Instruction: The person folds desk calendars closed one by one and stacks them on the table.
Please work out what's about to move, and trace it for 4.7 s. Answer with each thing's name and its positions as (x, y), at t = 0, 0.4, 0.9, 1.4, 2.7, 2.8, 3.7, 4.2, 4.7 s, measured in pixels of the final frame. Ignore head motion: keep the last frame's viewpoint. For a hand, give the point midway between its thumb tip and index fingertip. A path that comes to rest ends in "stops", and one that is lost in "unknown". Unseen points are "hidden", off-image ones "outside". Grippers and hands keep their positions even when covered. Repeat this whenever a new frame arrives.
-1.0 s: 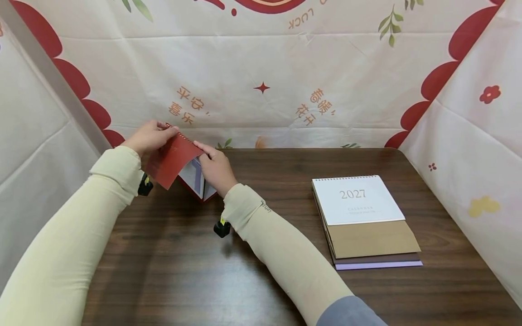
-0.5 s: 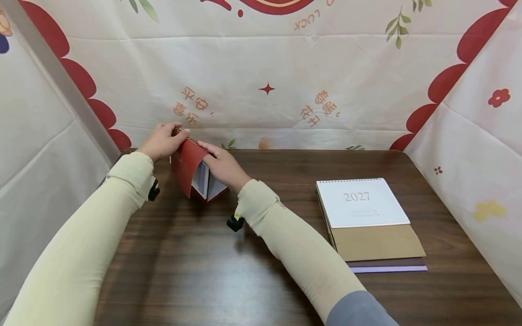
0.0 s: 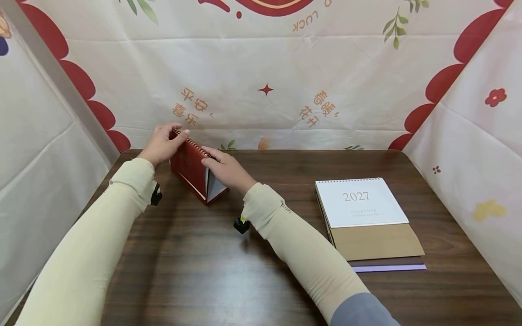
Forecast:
red 2027 desk calendar: (193, 168) (193, 168) (191, 166) (195, 167) (265, 165) (268, 167) (273, 176) (270, 176) (269, 171)
left hand: (194, 128) (194, 129) (174, 131) (180, 141) (234, 169) (236, 172) (242, 179) (239, 174) (233, 170)
right hand: (209, 153) (209, 156) (220, 166) (227, 173) (313, 155) (316, 156) (323, 161) (330, 159) (316, 165)

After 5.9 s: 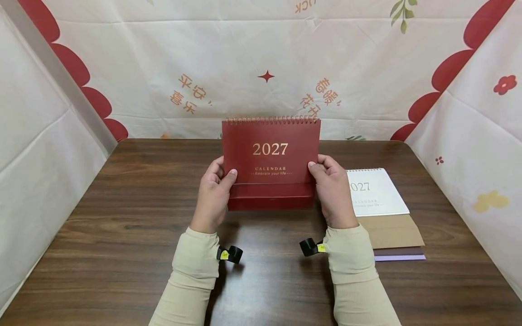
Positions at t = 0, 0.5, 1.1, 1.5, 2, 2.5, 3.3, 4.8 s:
red 2027 desk calendar: (271, 163) (270, 185) (266, 201) stops
left hand: (244, 163) (247, 181) (247, 195) (250, 192) (249, 182) (265, 194) (267, 198) (245, 192)
right hand: (317, 159) (312, 178) (307, 193) (307, 192) (299, 185) (285, 186) (285, 194) (301, 183)

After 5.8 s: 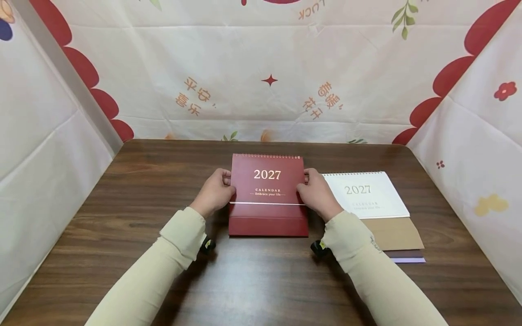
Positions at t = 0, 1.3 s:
red 2027 desk calendar: (268, 195) (360, 200)
left hand: (242, 183) (334, 192)

